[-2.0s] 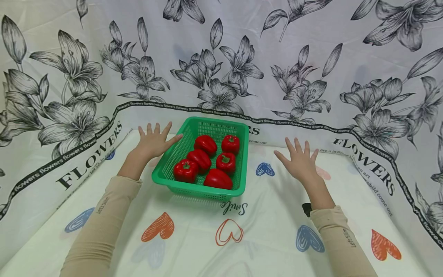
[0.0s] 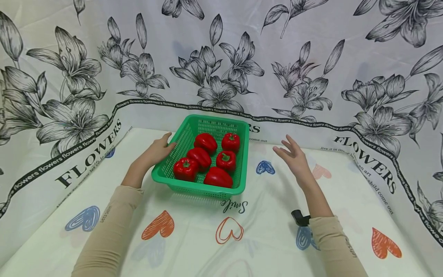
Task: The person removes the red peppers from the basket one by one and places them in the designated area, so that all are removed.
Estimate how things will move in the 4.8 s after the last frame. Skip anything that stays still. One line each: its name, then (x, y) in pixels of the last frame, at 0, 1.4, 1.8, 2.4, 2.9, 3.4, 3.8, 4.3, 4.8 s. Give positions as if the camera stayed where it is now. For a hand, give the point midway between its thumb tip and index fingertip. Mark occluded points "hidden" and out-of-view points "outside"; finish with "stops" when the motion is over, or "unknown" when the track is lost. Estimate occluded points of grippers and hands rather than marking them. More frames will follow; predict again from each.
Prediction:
right hand: (278, 141) (255, 142) (248, 141) (237, 139) (227, 140) (218, 142) (210, 143) (203, 145) (194, 148)

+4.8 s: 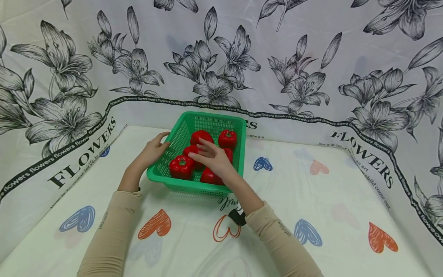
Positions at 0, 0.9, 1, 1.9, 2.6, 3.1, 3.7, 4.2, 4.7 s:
red bell pepper: (181, 168) (181, 168) (181, 168) (181, 168) (181, 167) (180, 167) (181, 165) (183, 162) (188, 157)
right hand: (189, 146) (180, 153) (180, 153) (176, 157) (176, 163) (176, 163) (178, 159) (181, 156) (187, 152)

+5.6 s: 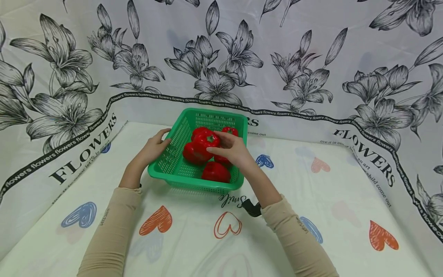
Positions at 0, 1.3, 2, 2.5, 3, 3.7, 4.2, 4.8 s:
red bell pepper: (206, 145) (241, 130) (257, 132) (264, 137) (268, 143) (271, 152) stops
right hand: (206, 139) (243, 126) (263, 127) (270, 133) (273, 140) (276, 148) stops

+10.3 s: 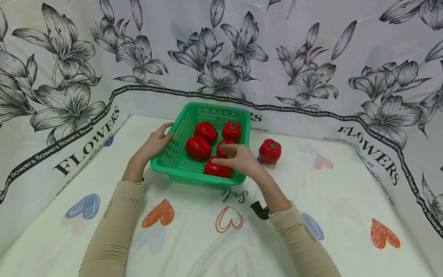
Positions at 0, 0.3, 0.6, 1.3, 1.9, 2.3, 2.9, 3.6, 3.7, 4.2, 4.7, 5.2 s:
red bell pepper: (218, 168) (218, 168) (218, 167) (219, 167) (218, 166) (216, 163) (217, 156) (228, 144) (231, 141) (248, 137) (266, 137) (284, 137)
right hand: (212, 154) (208, 159) (206, 160) (205, 163) (206, 165) (205, 160) (212, 150) (230, 138) (234, 137) (253, 131) (270, 131) (289, 132)

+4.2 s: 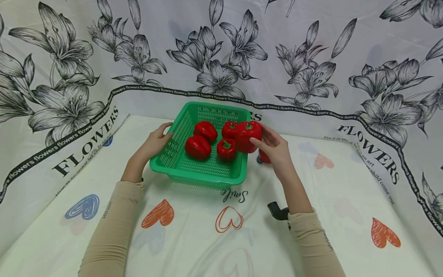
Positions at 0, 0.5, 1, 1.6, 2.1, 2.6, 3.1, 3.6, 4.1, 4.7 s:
red bell pepper: (248, 136) (265, 136) (284, 137) (298, 144) (297, 151) (294, 152) (292, 154) (293, 156) stops
right hand: (252, 130) (269, 131) (289, 132) (305, 139) (304, 146) (300, 147) (298, 148) (298, 152) (301, 146) (295, 130)

